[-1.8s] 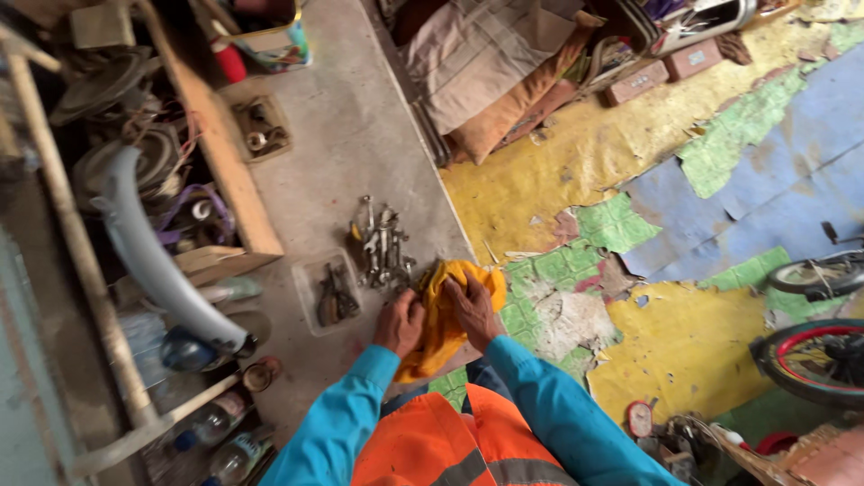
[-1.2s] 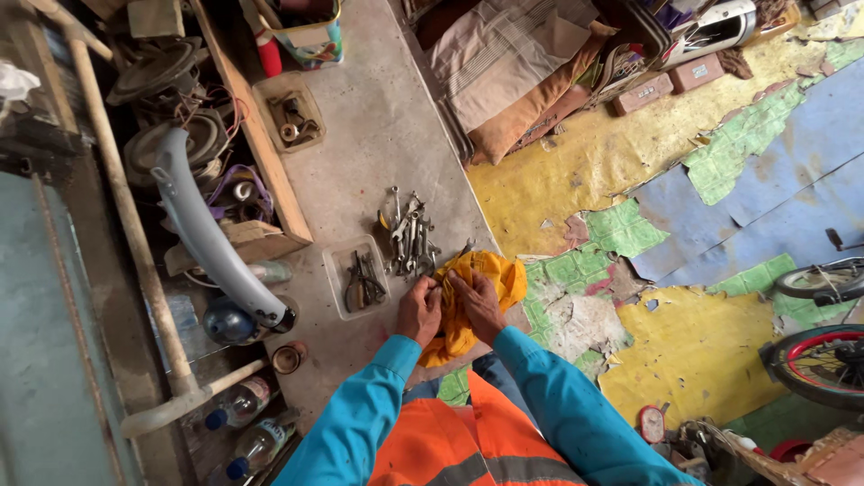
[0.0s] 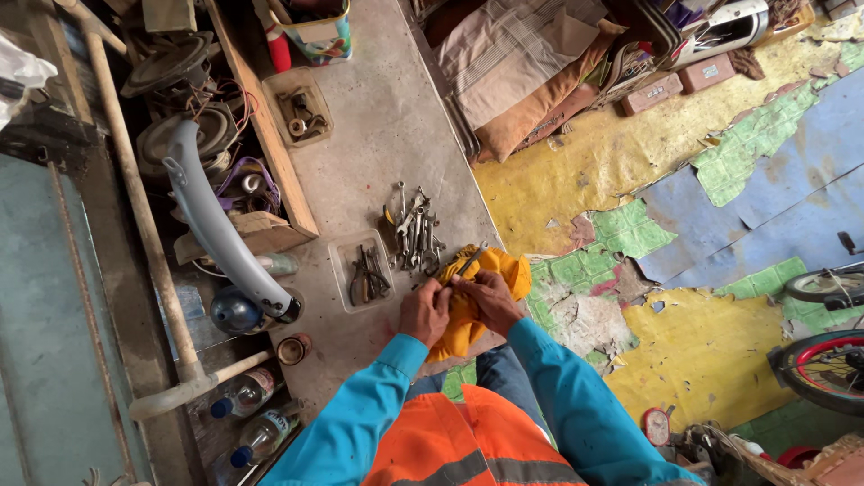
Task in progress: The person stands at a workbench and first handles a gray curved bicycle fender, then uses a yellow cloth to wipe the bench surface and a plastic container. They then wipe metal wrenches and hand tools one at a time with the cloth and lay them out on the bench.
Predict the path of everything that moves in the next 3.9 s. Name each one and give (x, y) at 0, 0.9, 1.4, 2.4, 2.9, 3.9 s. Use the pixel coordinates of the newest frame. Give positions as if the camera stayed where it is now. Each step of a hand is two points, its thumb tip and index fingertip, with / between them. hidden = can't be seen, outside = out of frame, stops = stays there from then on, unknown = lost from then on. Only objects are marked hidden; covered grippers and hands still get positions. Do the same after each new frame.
combination wrench: (462, 270) (467, 277) (468, 276) (367, 275) (348, 270) (352, 273)
left hand: (447, 288)/(440, 292) (447, 296)/(447, 303) (446, 300)/(440, 301) (383, 286)/(380, 289) (357, 275)/(335, 276) (441, 273)/(435, 261)
right hand: (454, 277)/(456, 284) (468, 264)/(467, 269) (464, 270)/(464, 273) (441, 302)/(440, 288) (470, 301)/(469, 288) (487, 300)/(484, 289)

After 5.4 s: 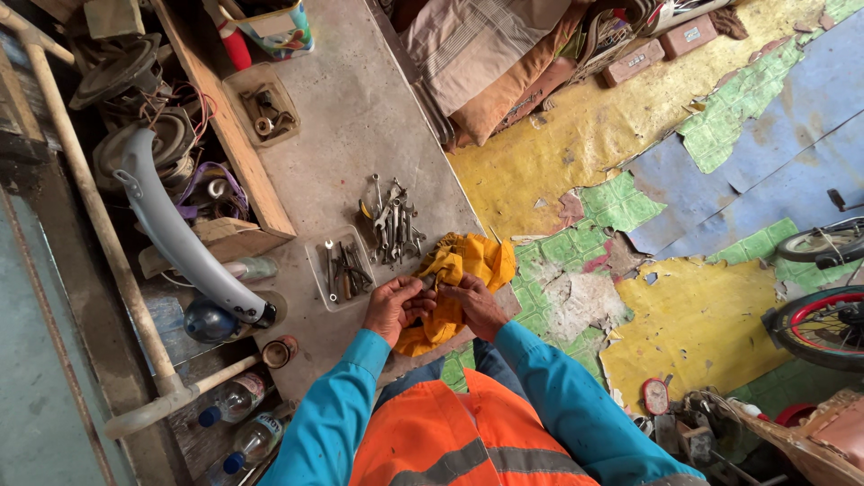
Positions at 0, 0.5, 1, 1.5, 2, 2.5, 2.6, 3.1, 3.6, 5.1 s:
small dark metal tool: (428, 282) (427, 285) (428, 284) (438, 280) (434, 280) (431, 283) (431, 282) (430, 282) (358, 280) hidden
left hand: (417, 283)/(418, 285) (413, 277)/(422, 284) (417, 275)/(424, 289) (426, 284)/(429, 279) (437, 287)/(431, 276) (425, 284)/(433, 280) (425, 283)/(433, 281) (426, 280)/(434, 282) (358, 268)/(368, 277) (410, 253)/(405, 256)
right hand: (439, 284)/(434, 276) (442, 285)/(436, 278) (439, 284)/(432, 277) (448, 277)/(442, 275) (446, 279)/(439, 278) (447, 282)/(442, 277) (447, 282)/(442, 276) (447, 283)/(442, 276) (452, 289)/(444, 284) (459, 284)/(455, 273)

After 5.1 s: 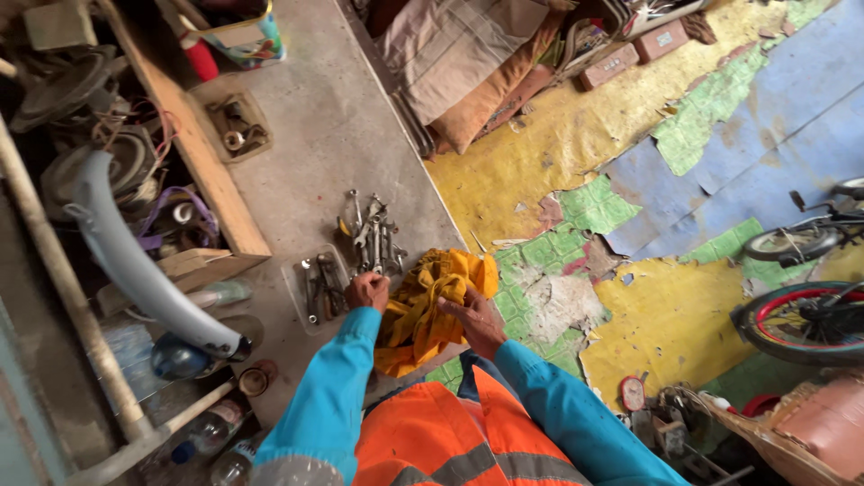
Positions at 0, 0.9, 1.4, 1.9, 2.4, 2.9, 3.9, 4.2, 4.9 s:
thin metal hand tool: (374, 273) (404, 307) (402, 285) (399, 279) (394, 278) (390, 283) (326, 271) (327, 269) hidden
left hand: (390, 267)/(386, 270) (419, 315)/(411, 313) (399, 303)/(402, 306) (404, 286)/(402, 289) (403, 287)/(403, 286) (391, 285)/(395, 273) (357, 273)/(336, 259) (346, 272)/(330, 263) (400, 240)/(388, 240)
right hand: (441, 300)/(437, 287) (409, 280)/(409, 283) (423, 282)/(420, 287) (405, 296)/(409, 294) (402, 301)/(410, 293) (407, 312)/(416, 308) (424, 316)/(431, 308) (434, 307)/(439, 299) (453, 326)/(466, 304)

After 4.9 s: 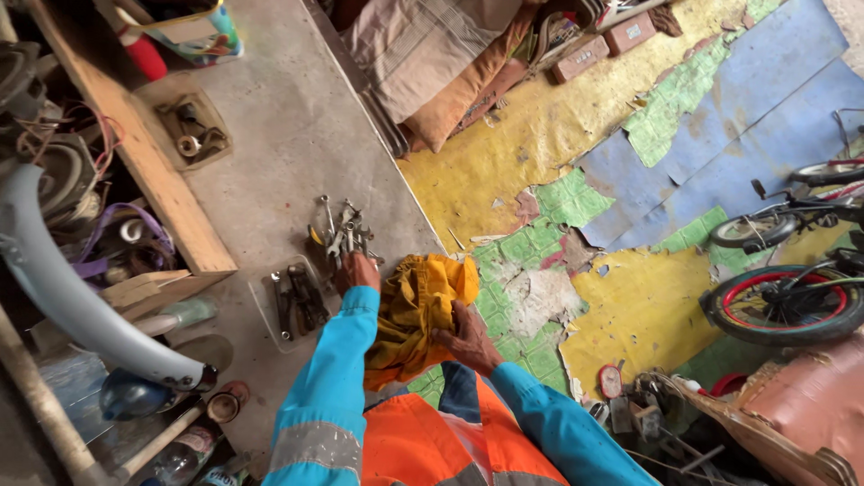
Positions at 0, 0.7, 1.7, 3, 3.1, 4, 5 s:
wide open-ended wrench: (354, 257) (342, 279) (381, 297) (388, 291) (388, 294) (365, 300) (359, 291)
left hand: (375, 245)/(363, 245) (378, 285)/(372, 288) (379, 315)/(382, 316) (389, 307)/(390, 310) (387, 307)/(388, 310) (370, 291)/(372, 288) (348, 285)/(362, 287)
right hand: (434, 332)/(446, 308) (425, 305)/(428, 293) (433, 268)/(409, 278) (419, 278)/(400, 293) (410, 282)/(396, 298) (381, 309)/(389, 319) (376, 328)/(382, 318)

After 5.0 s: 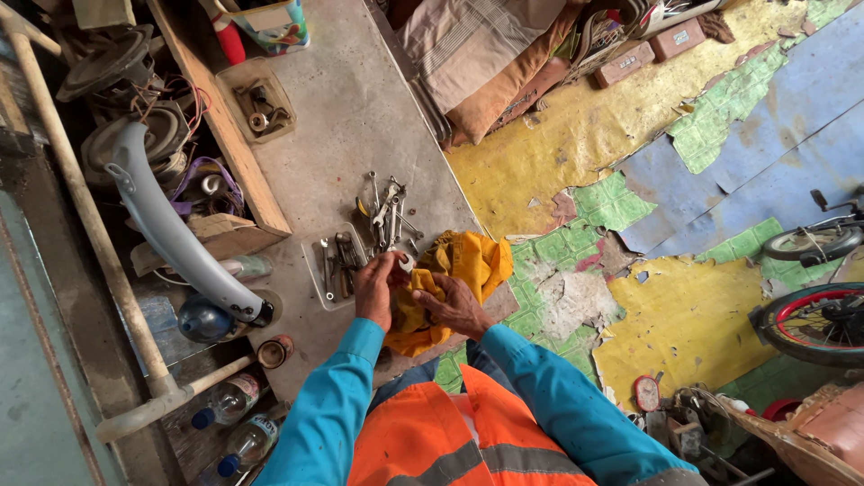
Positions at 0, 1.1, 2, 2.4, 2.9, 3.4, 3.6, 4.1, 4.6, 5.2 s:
wide open-ended wrench: (400, 262) (334, 252) hidden hidden hidden hidden hidden hidden hidden hidden
short steel wrench: hidden hidden (365, 225) (386, 247) (441, 280) (446, 276) (436, 274) (409, 270) (341, 252) (340, 252)
left hand: (390, 255)/(403, 258) (343, 241)/(338, 244) (385, 220)/(374, 218) (410, 239)/(406, 240) (454, 288)/(452, 288) (446, 294)/(442, 296) (438, 289)/(436, 291) (414, 256)/(414, 259) (342, 241)/(342, 250) (349, 243)/(346, 243)
right hand: (415, 294)/(420, 289) (444, 288)/(447, 290) (462, 301)/(462, 284) (463, 268)/(465, 264) (450, 260)/(459, 271) (460, 247)/(455, 267) (438, 271)/(436, 281) (418, 285)/(431, 294) (423, 301)/(431, 306) (442, 271)/(447, 262)

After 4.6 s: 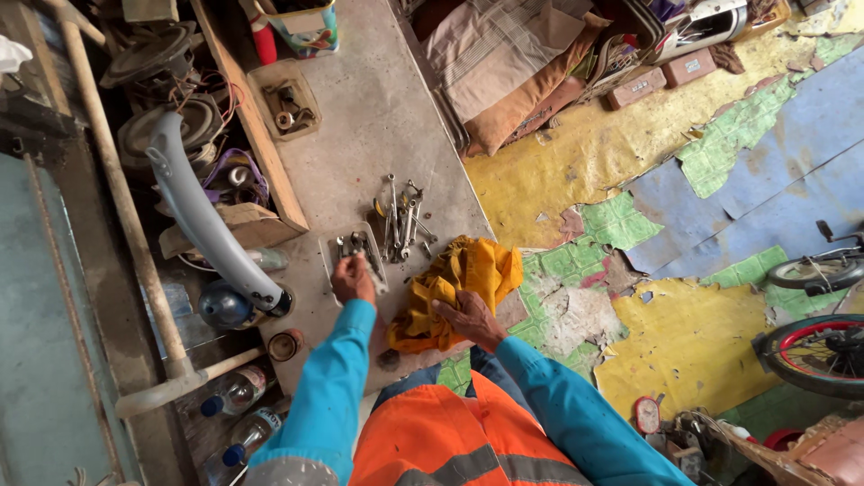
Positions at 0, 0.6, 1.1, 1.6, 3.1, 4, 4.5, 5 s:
long silver combination wrench: (394, 208) (394, 208) (393, 209) (385, 232) (417, 259) (361, 283) (349, 271) (355, 274)
left hand: (359, 240)/(357, 249) (364, 244)/(361, 243) (414, 243)/(397, 238) (406, 240)/(409, 247) (417, 245)/(416, 248) (362, 256)/(356, 265) (355, 254)/(344, 251) (418, 237)/(413, 238)
right hand: (434, 304)/(441, 310) (455, 276)/(459, 268) (462, 283)/(459, 276) (450, 266)/(452, 269) (414, 286)/(424, 278) (446, 286)/(452, 285) (451, 289)/(457, 291) (463, 285)/(466, 285)

